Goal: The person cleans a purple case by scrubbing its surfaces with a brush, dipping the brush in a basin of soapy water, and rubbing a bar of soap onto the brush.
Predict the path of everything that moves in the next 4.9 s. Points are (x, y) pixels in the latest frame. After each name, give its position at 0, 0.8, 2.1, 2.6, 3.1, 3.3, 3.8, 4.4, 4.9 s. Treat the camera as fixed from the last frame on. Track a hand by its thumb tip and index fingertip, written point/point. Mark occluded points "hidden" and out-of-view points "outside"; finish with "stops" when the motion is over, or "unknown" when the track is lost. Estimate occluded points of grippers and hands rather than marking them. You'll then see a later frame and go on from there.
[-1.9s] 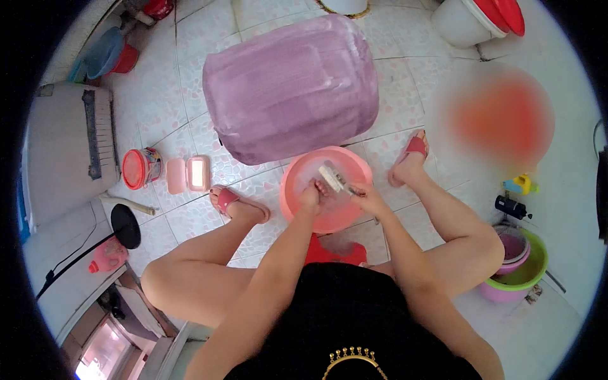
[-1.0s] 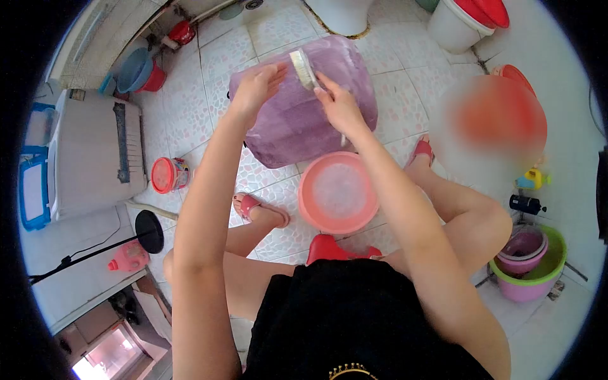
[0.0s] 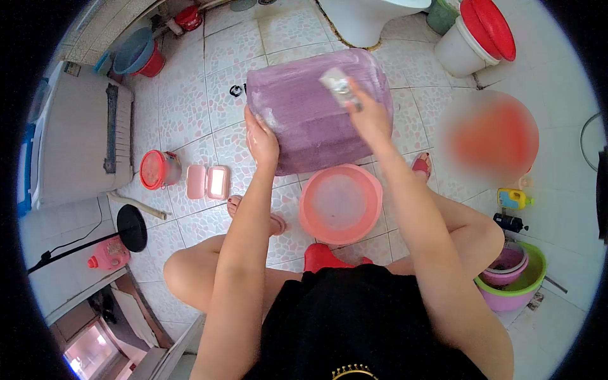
white scrubbing brush: (342, 92) (300, 111) (355, 98) (270, 140) (248, 99) (265, 133) (300, 113) (297, 121) (366, 99)
left hand: (258, 117)/(246, 107) (260, 124)/(249, 111) (262, 127)/(249, 114) (253, 129)/(250, 116) (256, 129)/(254, 118) (255, 130)/(255, 119) (257, 130)/(252, 119) (260, 129)/(253, 119) (262, 129)/(251, 118)
right hand: (348, 105)/(351, 80) (307, 125)/(308, 99) (352, 115)/(367, 93) (275, 161)/(280, 130) (251, 109)/(256, 83) (270, 154)/(276, 125) (310, 132)/(311, 105) (302, 144)/(310, 115) (370, 114)/(376, 91)

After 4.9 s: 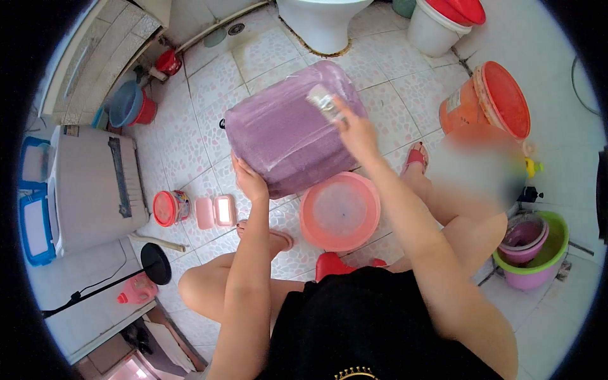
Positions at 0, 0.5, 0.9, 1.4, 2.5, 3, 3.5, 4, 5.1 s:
white scrubbing brush: (329, 108) (369, 107) (368, 111) (369, 115) (356, 100) (338, 80) (353, 114) (375, 134) (374, 127)
purple fabric-covered case: (295, 127) (298, 120) (300, 116) (304, 118) (296, 123) (296, 122) (301, 123) (305, 120) (308, 116)
left hand: (242, 159)/(232, 150) (256, 135)/(237, 119) (308, 112)/(296, 88) (337, 110)/(330, 82) (323, 102)/(306, 80) (323, 103)/(313, 80) (323, 104)/(314, 80) (327, 66)/(327, 58) (352, 126)/(366, 113)
right hand: (336, 122)/(336, 97) (351, 122)/(359, 122) (354, 124)/(360, 128) (358, 127)/(368, 122) (357, 127)/(355, 105) (342, 104)/(338, 83) (356, 146)/(355, 122) (358, 141)/(368, 138) (352, 135)/(359, 134)

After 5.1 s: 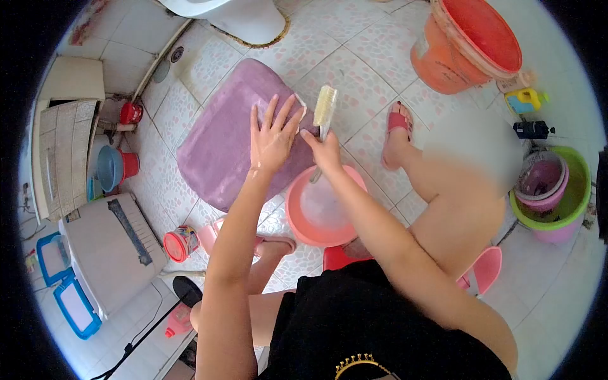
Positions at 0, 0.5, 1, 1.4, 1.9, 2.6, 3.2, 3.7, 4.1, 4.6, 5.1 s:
white scrubbing brush: (325, 114) (292, 113) (305, 113) (298, 95) (300, 103) (234, 137) (262, 105) (212, 176) (264, 119) (277, 180) (321, 191)
purple fabric-covered case: (244, 136) (237, 129) (250, 122) (250, 124) (258, 128) (257, 123) stops
left hand: (292, 128)/(302, 108) (240, 182)/(221, 163) (225, 186)/(225, 189) (219, 185)/(231, 197) (206, 187)/(206, 190) (190, 172)/(177, 167) (193, 172)/(179, 167) (196, 172)/(181, 167) (197, 172)/(182, 167) (214, 194)/(193, 191) (319, 221)/(318, 212)
right hand: (302, 133)/(312, 127) (297, 127)/(306, 111) (300, 136)/(312, 110) (303, 121)/(305, 111) (296, 124)/(314, 102) (241, 153)/(234, 131) (278, 120)/(265, 102) (225, 191)/(212, 176) (277, 131)/(268, 106) (291, 184)/(293, 192) (334, 199)/(334, 188)

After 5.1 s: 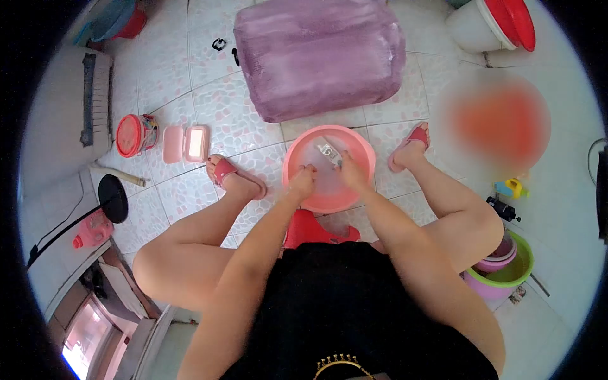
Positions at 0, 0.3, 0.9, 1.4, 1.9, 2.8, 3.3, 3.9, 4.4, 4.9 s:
white scrubbing brush: (330, 153) (318, 159) (314, 149) (318, 139) (316, 139) (202, 141) (193, 150) (196, 129) (195, 128) (192, 147)
left hand: (312, 181)/(314, 172) (304, 170)/(299, 159) (308, 160)/(306, 154) (306, 151)/(311, 141) (299, 152)/(304, 141) (201, 155)/(177, 155) (203, 153)/(182, 152) (201, 152)/(180, 149) (205, 151)/(183, 148) (200, 154)/(180, 148)
right hand: (338, 168)/(343, 157) (331, 160)/(333, 152) (327, 153)/(329, 143) (331, 148)/(330, 135) (321, 155)/(325, 136) (214, 146)/(207, 130) (204, 152)/(195, 141) (208, 131)/(201, 121) (207, 131)/(200, 119) (205, 147)/(195, 138)

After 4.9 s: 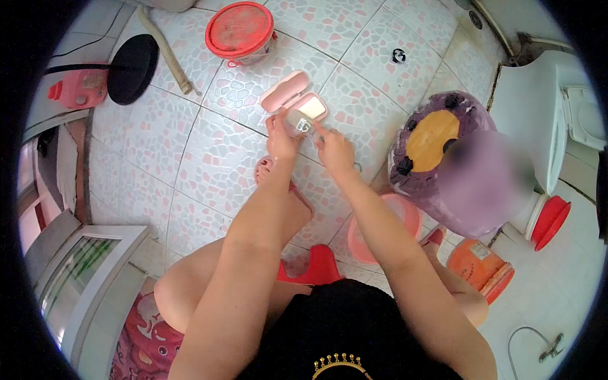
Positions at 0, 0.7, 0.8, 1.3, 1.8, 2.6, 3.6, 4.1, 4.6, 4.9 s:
white scrubbing brush: (303, 125) (301, 131) (302, 133) (323, 106) (381, 153) (459, 204) (480, 215) (457, 201) (448, 208) (484, 176)
purple fabric-covered case: (455, 163) (455, 163) (455, 163) (455, 163) (455, 163) (456, 162) (457, 166) (461, 169) (461, 172) (463, 176)
left hand: (299, 136)/(283, 109) (295, 134)/(281, 109) (296, 134)/(282, 109) (304, 135)/(285, 110) (309, 132)/(293, 109) (445, 178)/(446, 159) (447, 184)/(449, 163) (447, 190)/(450, 172) (440, 197)/(445, 179) (444, 200)/(448, 185)
right hand: (318, 142)/(315, 122) (312, 151)/(313, 130) (314, 152)/(313, 130) (339, 118)/(332, 101) (389, 181)/(397, 156) (445, 219)/(462, 210) (467, 231)/(483, 223) (440, 214)/(463, 208) (434, 224)/(456, 214) (471, 195)/(490, 181)

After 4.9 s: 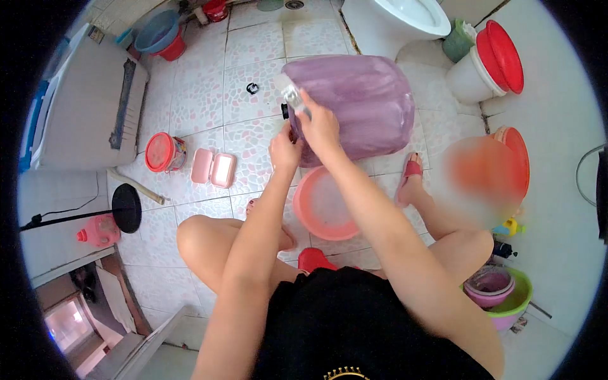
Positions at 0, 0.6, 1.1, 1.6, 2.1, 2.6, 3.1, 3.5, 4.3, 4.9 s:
white scrubbing brush: (292, 96) (291, 85) (303, 147) (286, 76) (304, 144) (352, 193) (339, 191) (345, 183) (389, 95) (349, 117)
left hand: (301, 138)/(295, 127) (302, 139)/(294, 122) (297, 138)/(292, 127) (300, 144)/(293, 127) (299, 141)/(292, 130) (315, 191)/(312, 183) (311, 201)/(310, 201) (327, 190)/(328, 198) (292, 108)/(275, 94) (296, 124)/(283, 105)
right hand: (301, 115)/(305, 92) (299, 102)/(304, 80) (315, 170)/(319, 146) (295, 83)/(296, 67) (313, 165)/(317, 142) (349, 207)/(351, 208) (342, 197)/(344, 194) (338, 192)/(337, 202) (375, 103)/(371, 104) (346, 131)/(359, 119)

